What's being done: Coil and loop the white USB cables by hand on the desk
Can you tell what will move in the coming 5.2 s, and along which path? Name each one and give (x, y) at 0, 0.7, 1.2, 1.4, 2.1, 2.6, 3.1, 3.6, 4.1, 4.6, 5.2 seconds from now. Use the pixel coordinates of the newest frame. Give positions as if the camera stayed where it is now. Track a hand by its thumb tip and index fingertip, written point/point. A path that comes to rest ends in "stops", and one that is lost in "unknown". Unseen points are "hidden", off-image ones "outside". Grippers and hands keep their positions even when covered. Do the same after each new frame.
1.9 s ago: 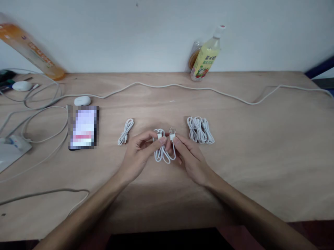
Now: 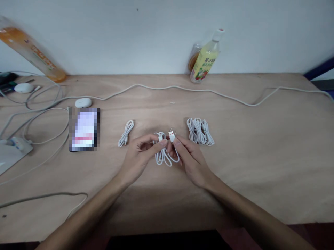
left hand: (172, 141)/(168, 149) (171, 142)/(168, 152) (173, 143)/(167, 153) (173, 143)/(168, 153) (170, 142)/(168, 152) (172, 143)/(165, 154) (168, 140)/(169, 147) (168, 142)/(168, 149) (163, 133)/(168, 137) (168, 141)/(169, 141) (168, 142)/(170, 140)
right hand: (172, 138)/(170, 155) (173, 136)/(173, 155) (172, 137)/(172, 155) (172, 137)/(173, 155) (172, 137)/(172, 155) (172, 137)/(172, 155) (173, 140)/(172, 155) (170, 141)/(168, 147) (172, 137)/(169, 147) (169, 139)/(165, 147) (167, 140)/(163, 146)

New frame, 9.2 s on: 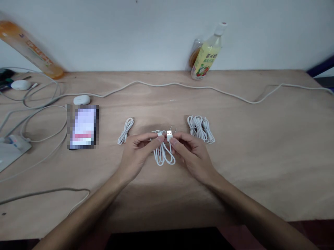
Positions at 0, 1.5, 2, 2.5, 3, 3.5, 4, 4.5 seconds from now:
white USB cable: (163, 149) (161, 142) (164, 141) (163, 139) (163, 139) (163, 136) stops
left hand: (168, 138)/(169, 136) (155, 127)/(153, 138) (171, 140)/(161, 137) (164, 133)/(167, 130) (157, 129)/(166, 120) (154, 127)/(164, 120) (148, 128)/(157, 121) (155, 129)/(159, 124)
right hand: (167, 138)/(167, 148) (179, 129)/(176, 141) (187, 124)/(184, 132) (167, 136)/(167, 132) (163, 141)/(169, 147) (172, 131)/(175, 146) (176, 126)/(175, 143) (181, 124)/(175, 128)

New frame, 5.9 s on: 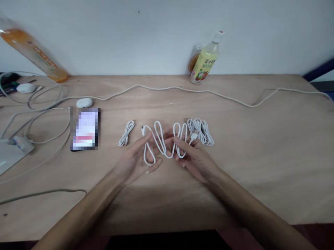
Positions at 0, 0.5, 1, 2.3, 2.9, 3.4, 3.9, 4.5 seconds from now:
left hand: (160, 132)/(175, 128) (159, 136)/(163, 115) (158, 126)/(168, 128) (153, 125)/(161, 126) (151, 131)/(162, 126) (151, 129)/(160, 124) stops
right hand: (171, 137)/(166, 145) (176, 134)/(168, 143) (168, 138)/(162, 141) (167, 138)/(162, 143) (167, 139)/(166, 141) (169, 136)/(171, 151) (171, 134)/(169, 147) (174, 132)/(166, 133)

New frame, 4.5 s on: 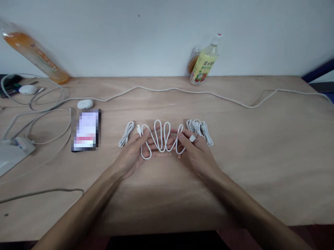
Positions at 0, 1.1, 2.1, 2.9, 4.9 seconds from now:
white USB cable: (163, 139) (164, 139) (161, 136) (159, 134) (157, 133)
left hand: (152, 130)/(162, 123) (157, 132)/(164, 125) (147, 128)/(157, 121) (145, 126)/(156, 119) (141, 124)/(158, 117)
right hand: (174, 132)/(166, 134) (172, 133)/(167, 139) (174, 140)/(169, 135) (176, 130)/(167, 137) unknown

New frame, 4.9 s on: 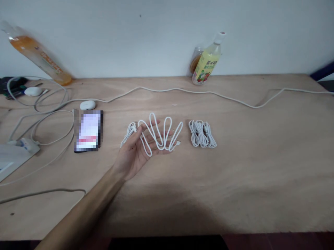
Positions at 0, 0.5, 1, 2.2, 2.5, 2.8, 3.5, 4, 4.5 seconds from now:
left hand: (143, 125)/(159, 118) (144, 125)/(158, 117) (143, 125)/(158, 118) (152, 131)/(162, 124) (156, 132)/(163, 127) (153, 130)/(161, 125) (155, 130)/(161, 126) (156, 131)/(163, 128) (149, 128)/(158, 124)

